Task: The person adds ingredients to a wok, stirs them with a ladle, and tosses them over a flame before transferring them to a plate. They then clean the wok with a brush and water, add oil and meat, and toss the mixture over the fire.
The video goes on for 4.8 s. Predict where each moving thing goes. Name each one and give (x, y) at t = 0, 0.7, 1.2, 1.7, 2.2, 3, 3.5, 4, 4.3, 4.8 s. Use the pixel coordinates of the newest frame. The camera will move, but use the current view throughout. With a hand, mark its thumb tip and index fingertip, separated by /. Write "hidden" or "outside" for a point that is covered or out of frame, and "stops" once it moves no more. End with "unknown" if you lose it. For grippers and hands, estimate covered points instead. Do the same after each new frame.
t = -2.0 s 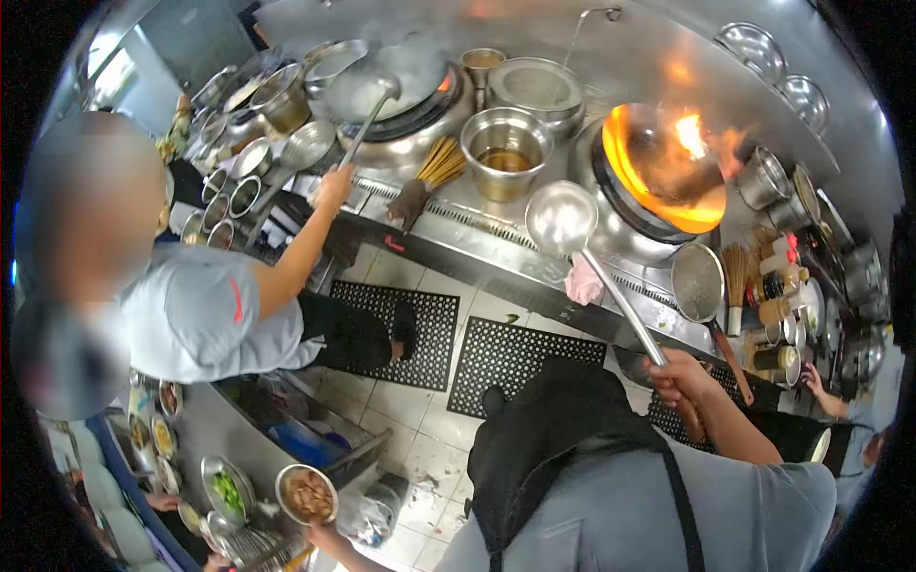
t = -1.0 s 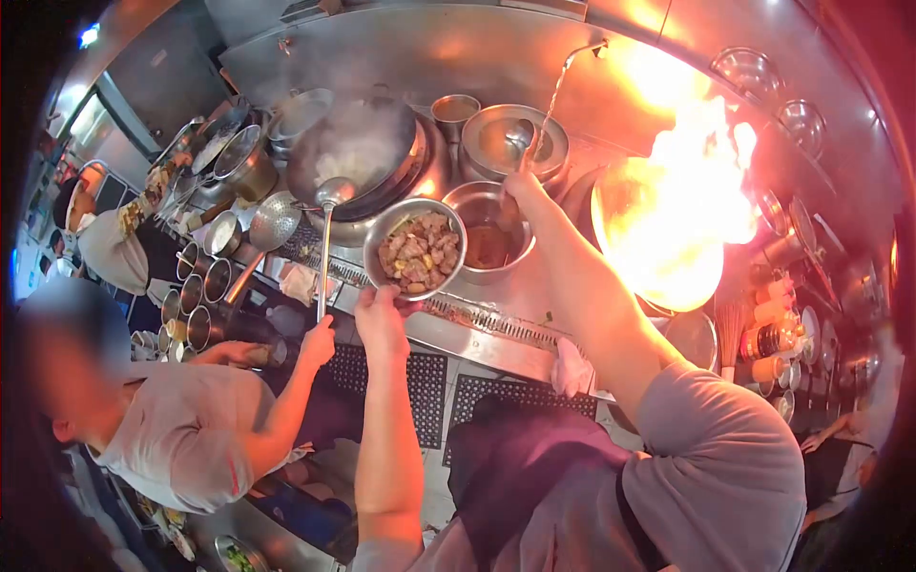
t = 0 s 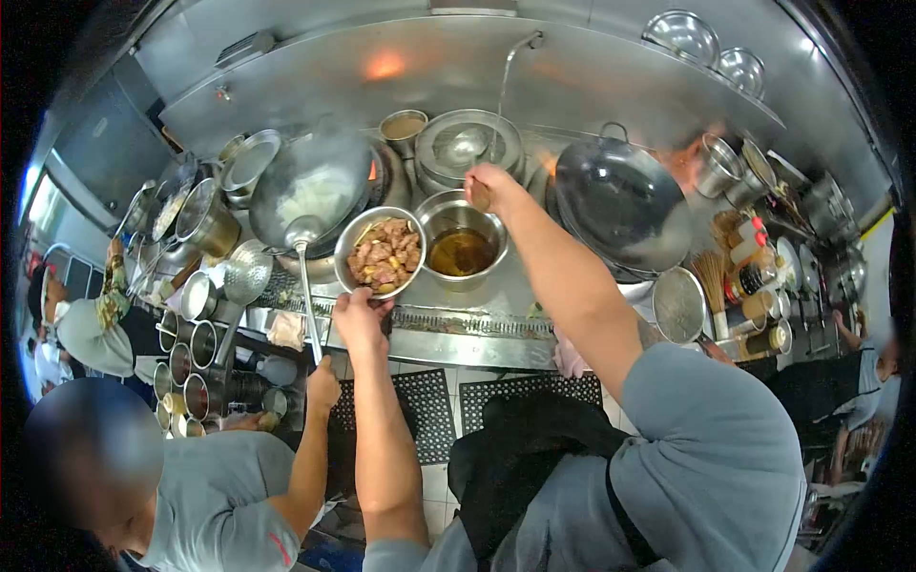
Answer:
steel ladle with wooden handle: (474, 157) (471, 146) (484, 144) (478, 133) (484, 114) (505, 166) (553, 215) (658, 235) (712, 247) (700, 262)
small steel bowl: (381, 253) (389, 208) (410, 185) (407, 187) (408, 186) (426, 180) (466, 176) (558, 181) (607, 203) (629, 210)
left hand: (365, 288)/(367, 286) (372, 236)/(375, 238) (393, 205)/(397, 209) (389, 207)/(394, 211) (391, 206)/(396, 211) (414, 190)/(422, 199) (447, 182)/(453, 193) (531, 187)/(536, 193) (589, 204)/(592, 208) (623, 199)/(614, 196)
right hand: (466, 174)/(467, 176) (481, 143)/(482, 146) (491, 144)/(489, 149) (482, 147)/(485, 150) (494, 104)/(483, 112) (546, 152)/(530, 161) (583, 258)/(574, 260) (684, 310)/(685, 305) (724, 306)/(723, 305) (708, 305)/(708, 306)

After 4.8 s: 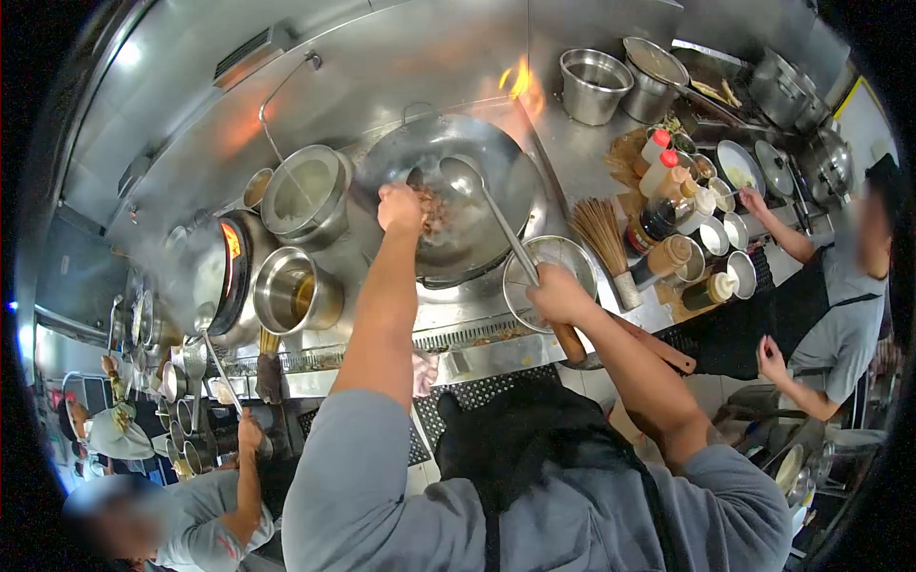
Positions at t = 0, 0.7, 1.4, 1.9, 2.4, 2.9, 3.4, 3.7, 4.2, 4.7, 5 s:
steel ladle with wooden handle: (507, 233) (521, 253) (508, 277) (470, 248) (488, 271) (515, 225) (472, 258) (459, 262) (480, 242) (533, 234) (486, 226)
small steel bowl: (419, 197) (359, 197) (347, 230) (336, 240) (347, 225) (398, 192) (350, 217) (350, 224) (411, 208) (429, 196) (367, 190)
left hand: (402, 191)/(394, 192) (351, 213)/(341, 211) (341, 248)/(341, 251) (333, 256)/(336, 262) (340, 241)/(342, 247) (399, 209)/(397, 201) (339, 233)/(336, 235) (341, 235)/(338, 237) (394, 225)/(400, 223) (415, 219)/(413, 211) (366, 213)/(360, 209)
right hand: (534, 288)/(542, 286) (567, 293)/(567, 283) (575, 323)/(574, 312) (524, 275)/(520, 263) (539, 319)/(540, 305) (543, 294)/(544, 292) (503, 314)/(505, 313) (494, 292)/(486, 294) (526, 312)/(528, 302) (567, 302)/(573, 299) (526, 270)/(523, 260)

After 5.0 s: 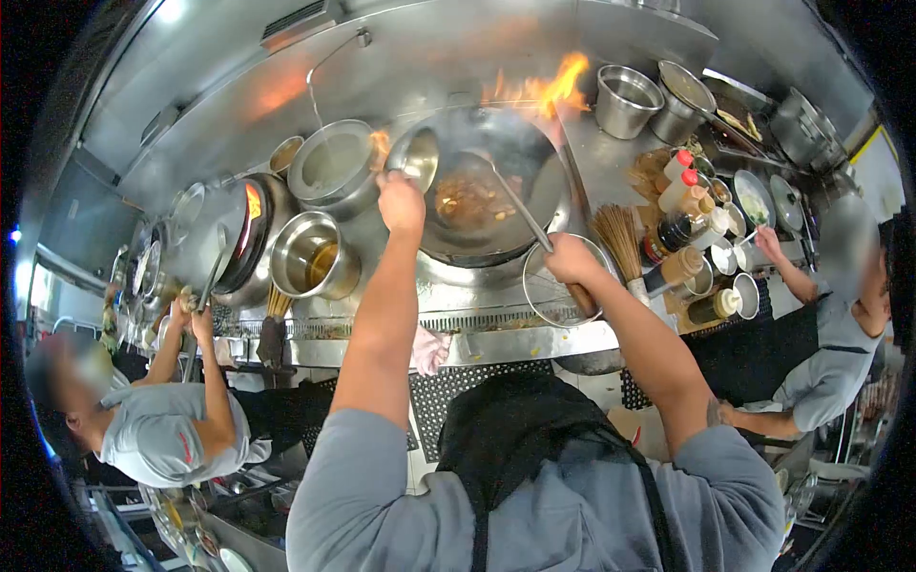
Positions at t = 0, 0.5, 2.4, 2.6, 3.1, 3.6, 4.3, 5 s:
steel ladle with wooden handle: (522, 212) (536, 215) hidden (518, 223) (473, 228) (491, 204) (508, 188) (513, 208)
small steel bowl: (415, 160) (404, 164) outside outside outside outside outside hidden
left hand: (408, 183)/(401, 179) (394, 185)/(388, 189) outside outside (320, 515)/(318, 516) (331, 448)/(327, 446) (483, 263)/(475, 258) (482, 265)/(476, 256)
right hand: (555, 258)/(552, 249) (578, 263)/(575, 250) (535, 260)/(540, 246) (549, 253)/(554, 241) (501, 269)/(510, 267) (539, 253)/(540, 243) (547, 225)/(547, 219) (560, 254)/(559, 235)

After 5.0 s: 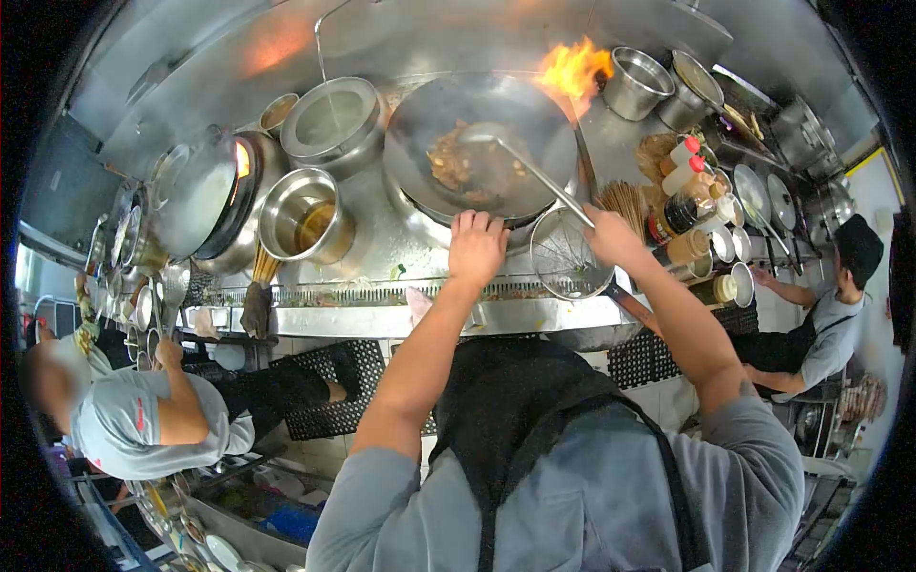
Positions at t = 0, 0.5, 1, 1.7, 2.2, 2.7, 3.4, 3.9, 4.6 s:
steel ladle with wooden handle: (541, 177) (545, 181) (549, 232) (669, 455) (690, 438) (710, 412) (742, 395) (753, 398) (734, 409)
left hand: (506, 234)/(499, 223) (478, 238)/(472, 225) (410, 303)/(394, 295) (779, 311)/(780, 295) (733, 292)/(736, 284) (724, 287)/(723, 283) (759, 298)/(758, 299) (774, 336)/(772, 337) (698, 295)/(693, 298)
right hand: (588, 229)/(586, 210) (583, 236)/(583, 221) (558, 277)/(557, 272) (632, 532)/(637, 511) (662, 481)/(662, 472) (688, 447)/(689, 439) (728, 420)/(723, 410) (738, 423)/(735, 413) (714, 465)/(711, 448)

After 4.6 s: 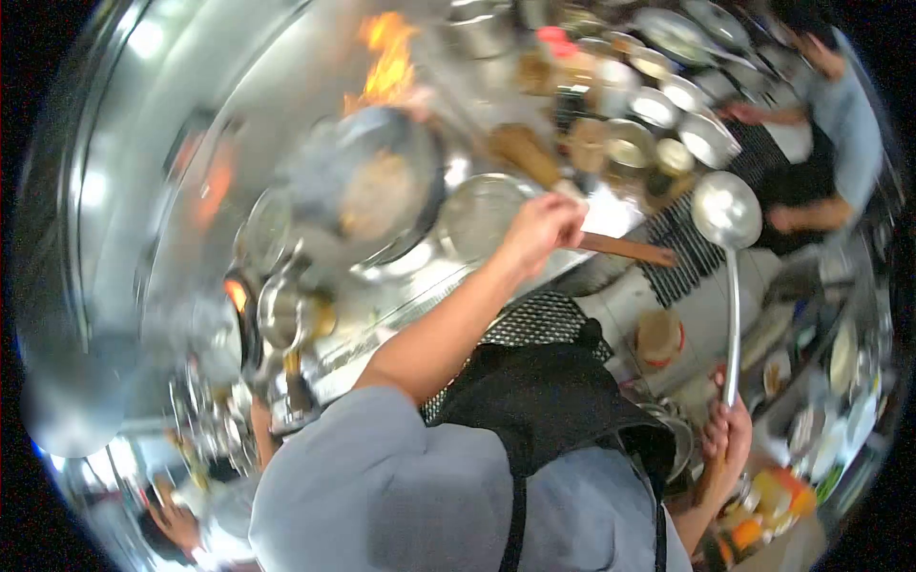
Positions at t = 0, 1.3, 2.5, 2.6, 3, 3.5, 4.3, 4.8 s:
steel ladle with wooden handle: (734, 315) (392, 190) (404, 209) (407, 219) (392, 190) (391, 204) (421, 216) (606, 322)
large dark wok: (365, 186) (365, 186) (361, 210) (364, 214) (375, 224) (354, 204) (362, 190) (370, 166)
left hand: (579, 209)/(578, 215) (344, 374)/(334, 370) (403, 288)/(399, 296) (393, 282)/(391, 292) (410, 297)/(406, 302) (378, 269)/(374, 279) (387, 253)/(383, 259) (437, 183)/(428, 153)
right hand: (723, 405)/(721, 378) (434, 209)/(436, 205) (485, 207)/(466, 190) (483, 210)/(471, 199) (472, 193)/(449, 175) (460, 191)/(447, 183) (461, 269)/(466, 259) (645, 448)/(625, 421)

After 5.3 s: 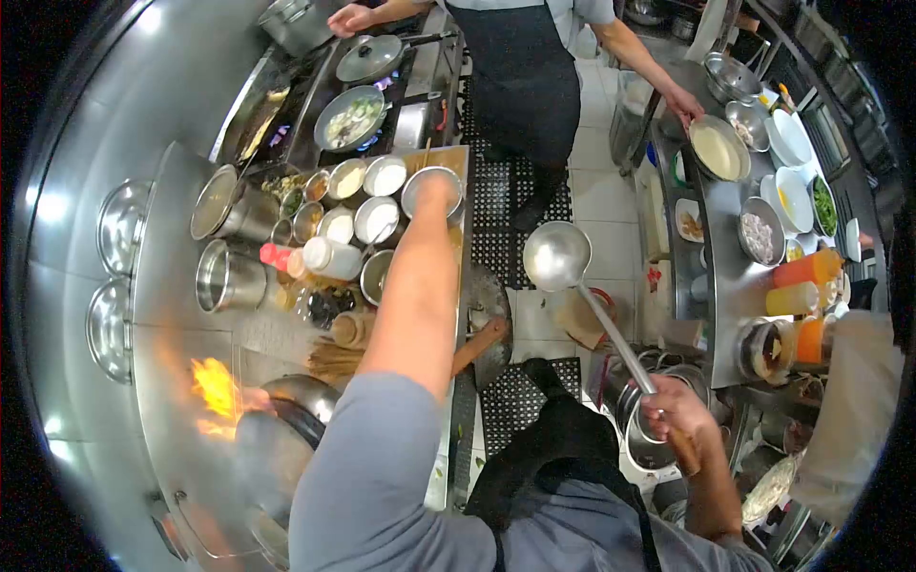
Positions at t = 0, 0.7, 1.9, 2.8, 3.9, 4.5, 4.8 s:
steel ladle with wooden handle: (608, 329) (568, 273) (425, 486) (292, 474) (316, 504) (302, 490) (311, 482)
large dark wok: (272, 458) (272, 458) (272, 458) (290, 484) (299, 516) (299, 529) (296, 528)
left hand: (449, 193)/(442, 191) (440, 184)/(436, 181) (355, 433)/(351, 418) (343, 522)/(343, 523) (361, 531)/(367, 533) (359, 531)/(363, 532) (343, 534)/(341, 532)
right hand: (646, 404)/(635, 387) (591, 317)/(581, 312) (512, 548)/(496, 514) (323, 466)/(315, 457) (340, 478)/(323, 476) (334, 462)/(311, 460) (336, 457)/(319, 456)

